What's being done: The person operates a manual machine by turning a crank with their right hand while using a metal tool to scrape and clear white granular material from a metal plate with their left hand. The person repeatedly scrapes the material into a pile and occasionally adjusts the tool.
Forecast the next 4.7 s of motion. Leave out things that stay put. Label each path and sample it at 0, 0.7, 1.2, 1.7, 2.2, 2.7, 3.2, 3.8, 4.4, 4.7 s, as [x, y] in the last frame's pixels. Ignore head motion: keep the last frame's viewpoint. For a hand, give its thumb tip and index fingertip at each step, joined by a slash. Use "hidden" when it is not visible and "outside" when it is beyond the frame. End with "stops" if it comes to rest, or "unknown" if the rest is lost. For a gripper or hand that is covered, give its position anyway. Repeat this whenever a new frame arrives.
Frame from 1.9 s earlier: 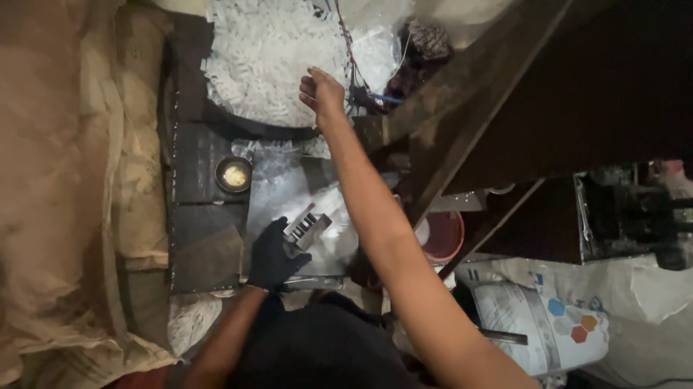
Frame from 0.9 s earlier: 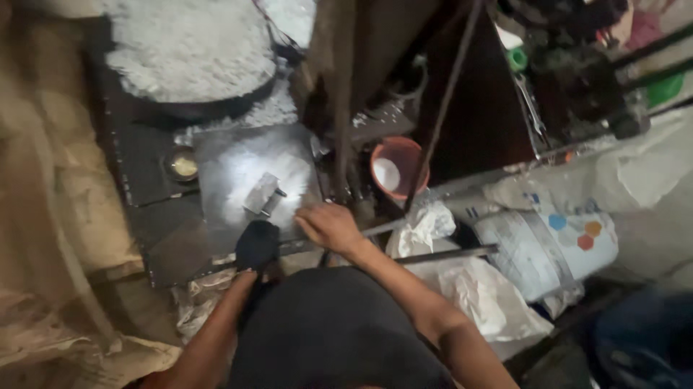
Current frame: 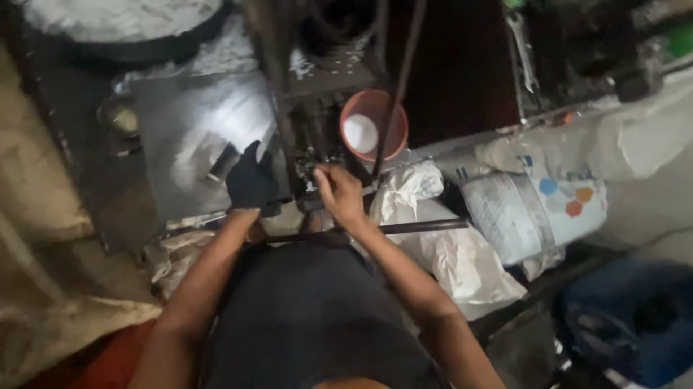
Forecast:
steel mold half with guide pins: [212, 159] [201, 150] [228, 120] [263, 79] [270, 91] [276, 102] stops
plain steel mold block: [265, 143] [221, 160] [238, 131] [264, 91] hidden hidden hidden hidden hidden hidden
steel T-bar crank handle: [349, 231] [349, 231] [349, 231] [349, 231] [349, 231] [349, 231] [342, 228] [337, 229] [344, 228] [358, 219]
left hand: [272, 155]/[258, 140] [194, 160]/[181, 142] [236, 148]/[213, 114] [269, 94]/[244, 71] [272, 90]/[272, 80] [245, 141]/[250, 145] [244, 187]/[245, 193] [257, 240]/[262, 235] [247, 265]/[252, 257] [261, 243]/[264, 229]
right hand: [318, 172]/[318, 166] [215, 164]/[235, 146] [318, 156]/[320, 152] [327, 143]/[331, 141] [328, 153]/[331, 153] [333, 179]/[338, 181] [382, 218]/[389, 205] [400, 212]/[402, 214] [458, 155]/[453, 171] [456, 154]/[448, 167]

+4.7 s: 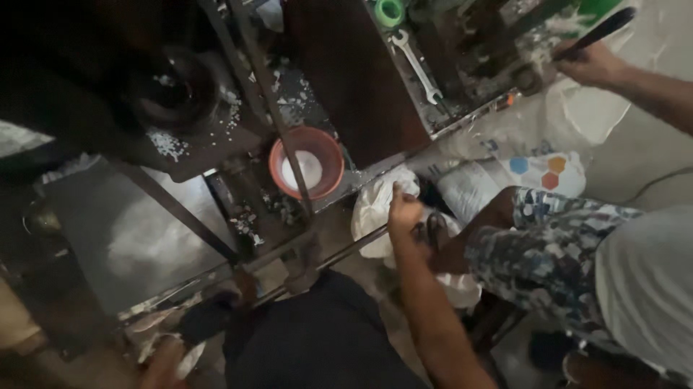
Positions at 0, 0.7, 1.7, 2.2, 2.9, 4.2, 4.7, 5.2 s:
steel T-bar crank handle: [305, 277] [306, 293] [306, 293] [306, 293] [306, 293] [306, 293] [306, 293] [311, 289]
long dark machine lever: hidden hidden outside outside [576, 5] outside stops
left hand: [210, 324]/[214, 307] [249, 236]/[241, 226] [231, 249]/[238, 239] [234, 239]/[244, 236] [234, 235]/[243, 239] [231, 241]/[236, 230] [252, 276]/[239, 261] [244, 337]/[242, 333]
right hand: [396, 185]/[394, 198] [636, 19]/[665, 2] outside outside outside [600, 45]/[596, 62] [569, 127]/[580, 111] [416, 204]/[414, 219]

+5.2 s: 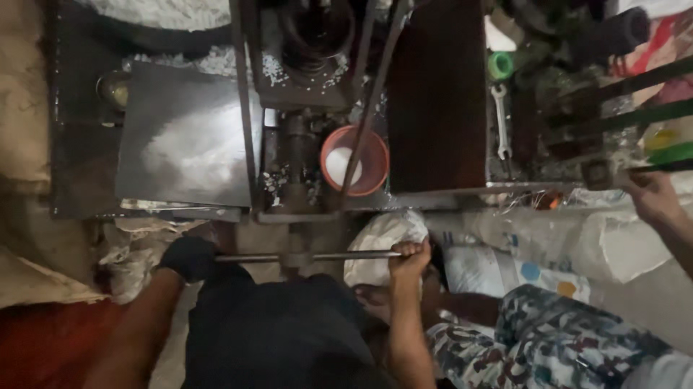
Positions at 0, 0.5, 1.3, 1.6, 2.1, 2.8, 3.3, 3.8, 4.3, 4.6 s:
steel mold half with guide pins: [271, 118] hidden hidden hidden hidden [227, 94] [169, 124] stops
plain steel mold block: hidden hidden hidden hidden hidden [231, 107] [164, 134] [185, 148] [226, 118] hidden
steel T-bar crank handle: [296, 258] [296, 247] [282, 250] [290, 249] [288, 242] stops
left hand: [216, 265]/[214, 262] [223, 251]/[217, 248] [188, 195]/[201, 188] [168, 167]/[178, 170] [264, 118]/[252, 97] [218, 111]/[207, 82] [131, 146]/[127, 134] [154, 191]/[161, 159] [226, 138]/[228, 112] [263, 112]/[264, 102]
right hand: [429, 238]/[420, 250] [441, 240]/[429, 248] [134, 245]/[140, 244] [156, 225]/[163, 229] [326, 105]/[325, 105] [320, 121]/[320, 119] [155, 155]/[184, 114] [171, 168]/[205, 124] [270, 162]/[275, 159] [292, 167]/[297, 167]

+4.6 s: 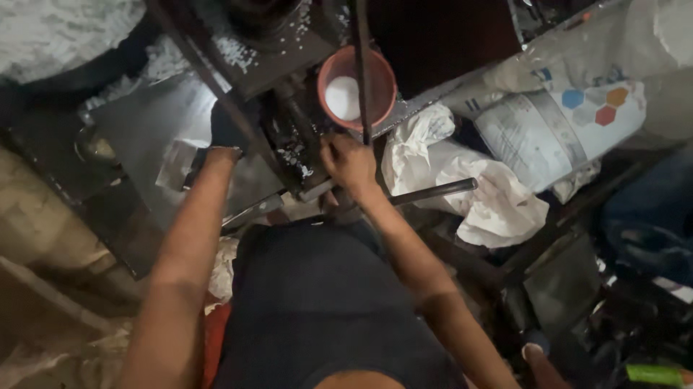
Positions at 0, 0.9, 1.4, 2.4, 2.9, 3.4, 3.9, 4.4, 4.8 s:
steel mold half with guide pins: [181, 165] [189, 177] [202, 167] [217, 171] [184, 163] [182, 163] [194, 164] [193, 165] [182, 166]
white molded plastic piece: hidden hidden hidden hidden hidden [207, 170] [237, 171] [106, 58] hidden
left hand: [254, 102]/[248, 91] [211, 191]/[165, 159] [195, 173]/[199, 146] [219, 199]/[195, 148] [151, 145]/[145, 138] [144, 144]/[138, 140] [157, 161]/[159, 156] [193, 199]/[139, 175] [182, 195]/[120, 173]
right hand: [323, 143]/[327, 139] [312, 140]/[316, 136] [311, 144]/[315, 138] [304, 160]/[305, 153] [193, 168]/[199, 170] [216, 172]/[217, 175] [249, 177]/[248, 183] [127, 70]/[129, 76] [54, 29]/[57, 22]

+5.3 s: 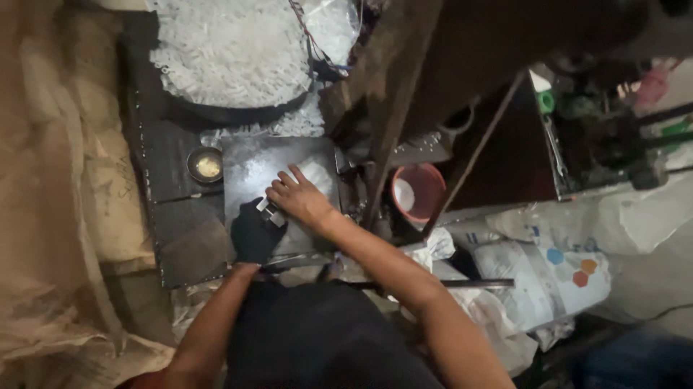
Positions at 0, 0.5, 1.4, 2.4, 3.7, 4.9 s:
steel mold half with guide pins: [272, 210] [287, 213] [287, 213] [293, 207] hidden [345, 171]
steel T-bar crank handle: [384, 285] [384, 285] [384, 285] [384, 285] [384, 285] [392, 298]
left hand: [284, 218]/[270, 205] [296, 242]/[288, 239] [346, 214]/[341, 202] [306, 230]/[281, 205] [360, 162]/[356, 147] [321, 319]/[313, 307]
right hand: [282, 201]/[269, 191] [340, 251]/[339, 245] [402, 246]/[402, 249] [310, 244]/[313, 225] [404, 215]/[407, 212] [425, 274]/[409, 273]

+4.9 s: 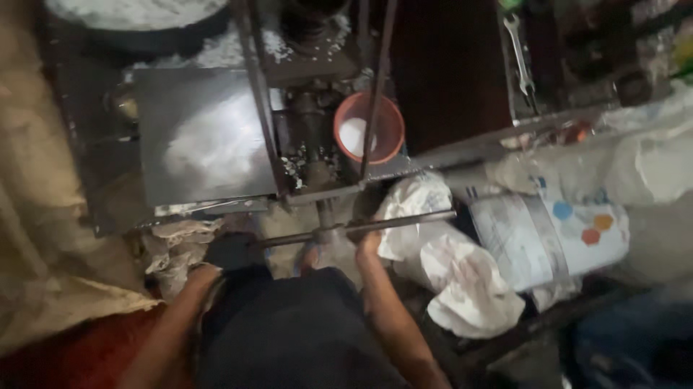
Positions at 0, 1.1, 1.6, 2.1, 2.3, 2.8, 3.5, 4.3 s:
steel T-bar crank handle: [330, 232] [322, 217] [356, 231] stops
left hand: [257, 251]/[253, 241] [252, 222]/[267, 201] [316, 150]/[319, 140] [316, 149]/[315, 150] [316, 153]/[317, 155] stops
right hand: [378, 212]/[363, 212] [445, 179]/[446, 192] outside outside outside outside outside outside

